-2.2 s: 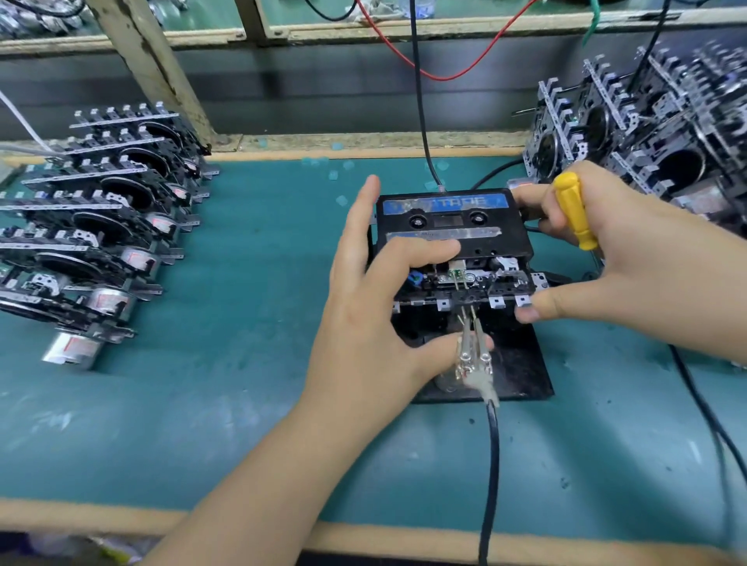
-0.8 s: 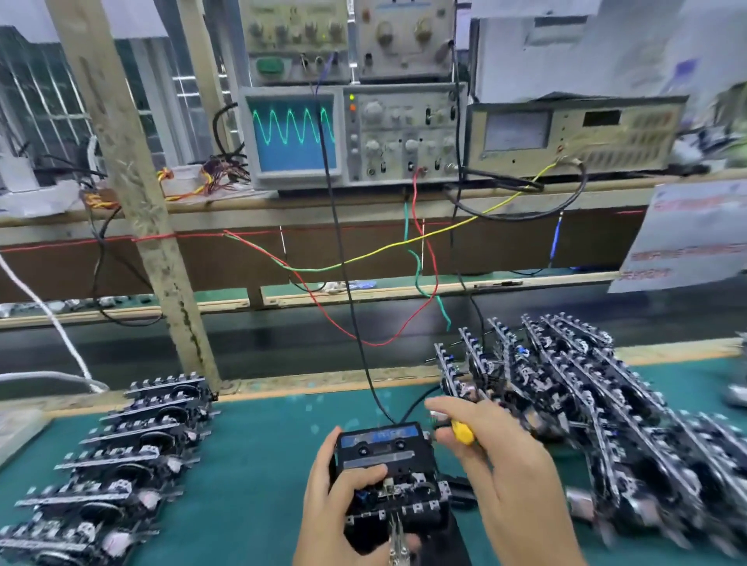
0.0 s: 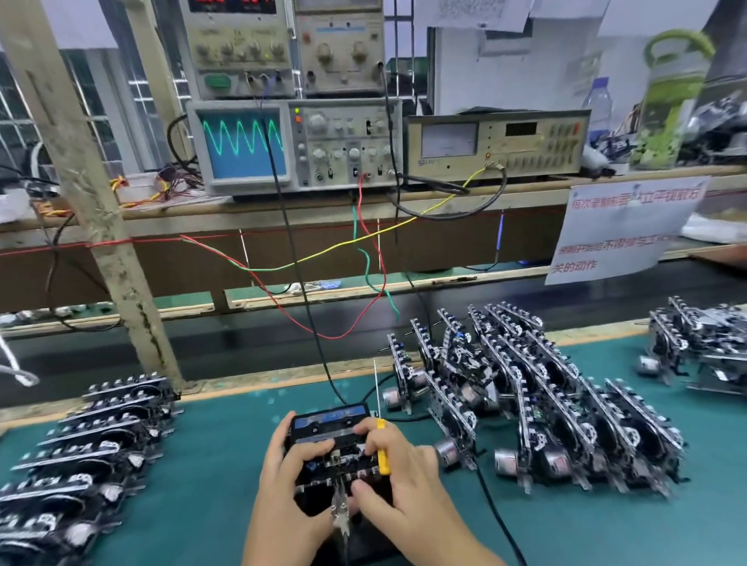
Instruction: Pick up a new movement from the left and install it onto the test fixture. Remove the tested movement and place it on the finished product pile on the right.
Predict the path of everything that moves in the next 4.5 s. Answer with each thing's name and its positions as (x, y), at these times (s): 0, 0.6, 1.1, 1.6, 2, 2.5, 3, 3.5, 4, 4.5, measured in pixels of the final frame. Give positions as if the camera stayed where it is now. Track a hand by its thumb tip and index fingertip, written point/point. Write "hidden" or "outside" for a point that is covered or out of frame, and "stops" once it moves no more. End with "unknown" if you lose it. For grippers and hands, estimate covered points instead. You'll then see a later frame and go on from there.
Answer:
cassette movement with test tape: (335, 446) (335, 448) (337, 449) (336, 449) (338, 449) (338, 442) (340, 442) (350, 438) (292, 437) (251, 475)
yellow-handled screwdriver: (382, 443) (384, 444) (386, 442) (387, 442) (387, 446) (385, 437) (389, 448) (448, 416) (436, 402) (396, 421)
metal test probe with black cable: (340, 506) (339, 504) (339, 504) (339, 504) (339, 503) (338, 495) (341, 496) (354, 558) stops
left hand: (361, 508)/(342, 451) (358, 510)/(345, 455) (369, 512)/(348, 452) (366, 512)/(348, 451) (374, 521)/(346, 453) (376, 518)/(343, 443) (368, 519)/(345, 442) (383, 461)/(366, 403) (290, 407)/(312, 385) (216, 436)/(277, 417)
right hand: (355, 485)/(362, 458) (356, 488)/(368, 457) (361, 479)/(367, 448) (361, 482)/(368, 448) (372, 483)/(370, 453) (399, 477)/(371, 442) (385, 471)/(370, 446) (438, 410)/(422, 399) (435, 392)/(422, 396) (392, 407)/(382, 421)

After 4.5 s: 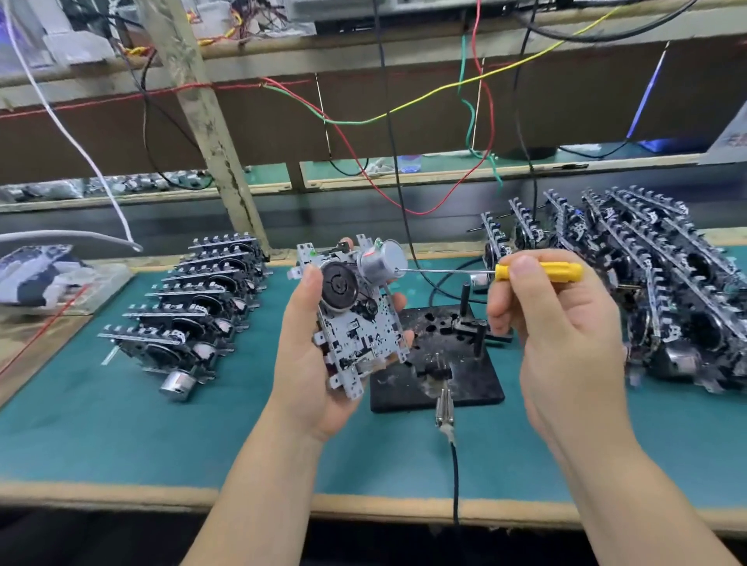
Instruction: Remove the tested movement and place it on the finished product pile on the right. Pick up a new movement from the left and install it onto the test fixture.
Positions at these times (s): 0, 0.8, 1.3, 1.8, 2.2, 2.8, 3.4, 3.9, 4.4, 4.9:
cassette movement with test tape: (354, 313) (359, 316) (360, 317) (370, 315) (431, 289) (444, 307) (430, 306) stops
yellow-handled screwdriver: (525, 272) (526, 270) (526, 272) (533, 277) (591, 262) (527, 270) (507, 311) (508, 321) (508, 314) (481, 278)
metal test probe with black cable: (445, 405) (445, 405) (445, 405) (445, 405) (445, 405) (445, 405) (444, 404) (437, 362) (437, 356) (445, 403)
left hand: (319, 270)/(378, 263) (348, 283)/(365, 260) (351, 284)/(374, 269) (360, 280)/(384, 272) (463, 329)/(444, 230) (463, 348)/(458, 260) (450, 386)/(423, 303) (447, 368)/(424, 313) (450, 361)/(424, 303) (402, 351)/(387, 258)
right hand: (522, 256)/(509, 271) (511, 256)/(509, 266) (512, 260)/(508, 269) (521, 264)/(513, 276) (583, 250)/(568, 249) (501, 308)/(512, 278) (473, 336)/(490, 311) (472, 342)/(489, 314) (468, 341)/(483, 314) (472, 340)/(470, 283)

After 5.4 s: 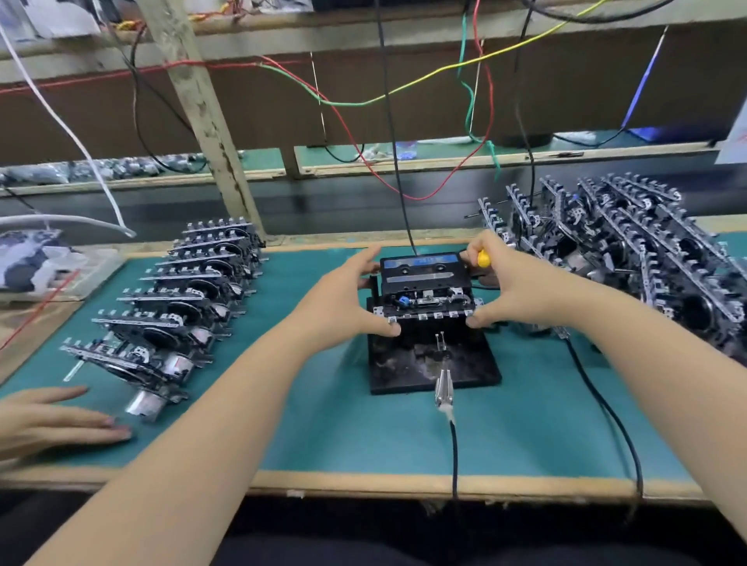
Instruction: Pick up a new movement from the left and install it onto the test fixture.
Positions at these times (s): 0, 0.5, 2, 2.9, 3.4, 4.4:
left hand: (397, 333)/(378, 244) (454, 366)/(425, 273) (393, 336)/(383, 253) (394, 336)/(381, 241) (393, 341)/(383, 249) (393, 336)/(381, 247)
right hand: (465, 322)/(475, 267) (463, 321)/(477, 272) (458, 332)/(459, 268) (460, 331)/(459, 272) stops

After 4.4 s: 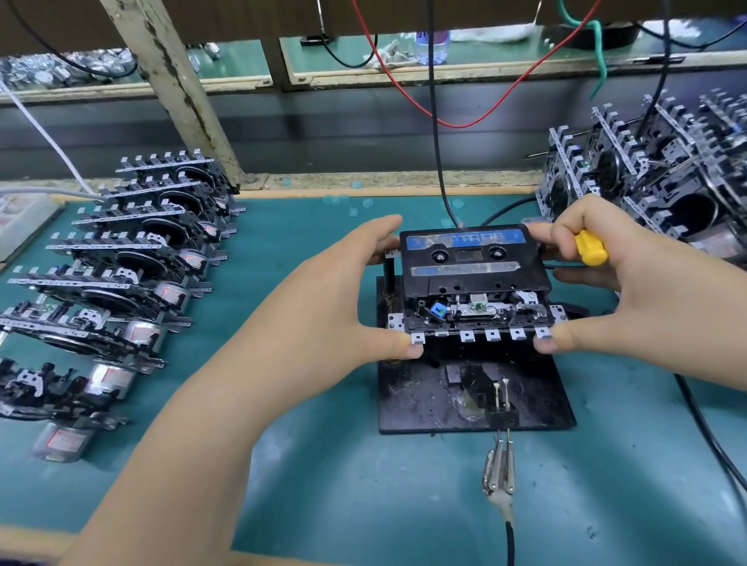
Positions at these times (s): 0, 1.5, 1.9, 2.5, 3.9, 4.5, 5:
yellow-handled screwdriver: (591, 247) hidden (613, 309) (609, 315) (669, 336) (628, 332) (632, 316)
metal test probe with black cable: (500, 464) hidden (499, 378) (493, 379) (503, 387) (496, 377) (495, 378)

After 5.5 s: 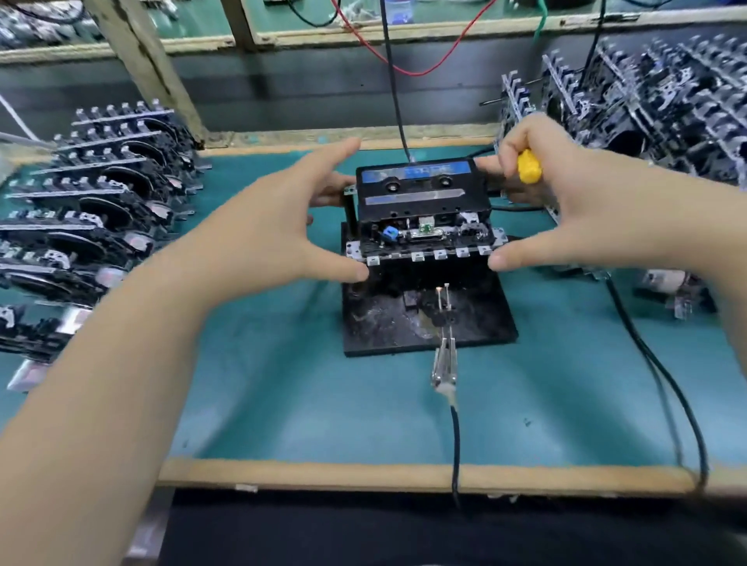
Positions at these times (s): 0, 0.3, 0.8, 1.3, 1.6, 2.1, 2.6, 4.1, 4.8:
yellow-handled screwdriver: (529, 167) (522, 151) (514, 162) (515, 152) (513, 164) (516, 165) (519, 168) (533, 230) (541, 227)
metal test probe with black cable: (445, 361) (445, 361) (445, 361) (445, 361) (445, 361) (445, 361) (443, 289) stops
left hand: (378, 289)/(366, 143) (375, 281)/(361, 139) (377, 279)/(354, 139) (378, 279)/(355, 147) (375, 280)/(356, 151) (374, 276)/(358, 149) (447, 294)/(420, 210) (469, 287)/(438, 201) (443, 285)/(429, 220)
right hand: (483, 269)/(496, 181) (476, 274)/(484, 166) (471, 274)/(479, 178) (478, 267)/(488, 172) (473, 275)/(487, 183) (473, 272)/(491, 183) (473, 279)/(490, 189) (474, 259)/(515, 215) (470, 255)/(519, 233)

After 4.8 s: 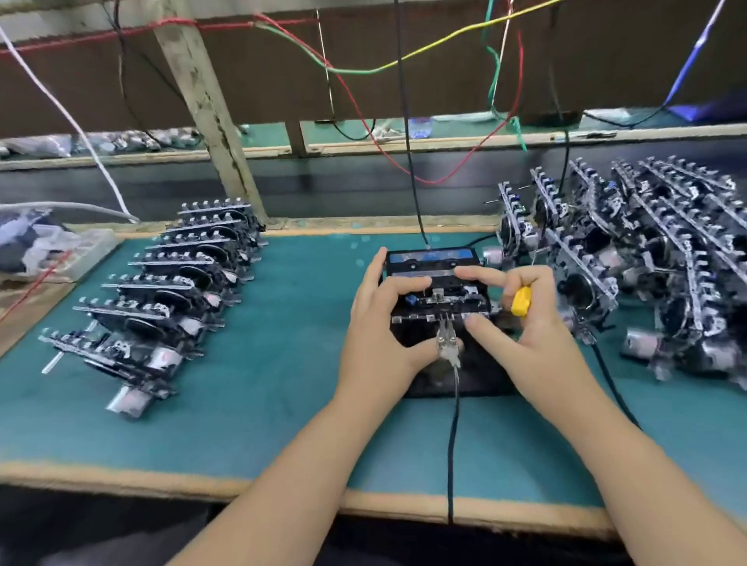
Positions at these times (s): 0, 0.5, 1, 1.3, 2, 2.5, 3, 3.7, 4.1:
yellow-handled screwdriver: (522, 299) (519, 310) (516, 311) (521, 269) (493, 259) (492, 252) (496, 254) (499, 255) (501, 257)
metal test probe with black cable: (448, 341) (449, 356) (449, 364) (453, 409) (453, 409) (453, 409) (454, 385) (450, 356) (452, 356)
left hand: (451, 343)/(438, 291) (450, 347)/(432, 284) (446, 353)/(429, 291) (409, 345)/(423, 273) (394, 341)/(392, 236) (394, 336)/(389, 241) (466, 362)/(436, 288) (457, 344)/(434, 288) (455, 346)/(433, 289)
right hand: (471, 318)/(505, 303) (467, 318)/(498, 305) (463, 323)/(494, 300) (489, 315)/(506, 273) (473, 331)/(487, 265) (463, 333)/(468, 258) (468, 335)/(485, 262) stops

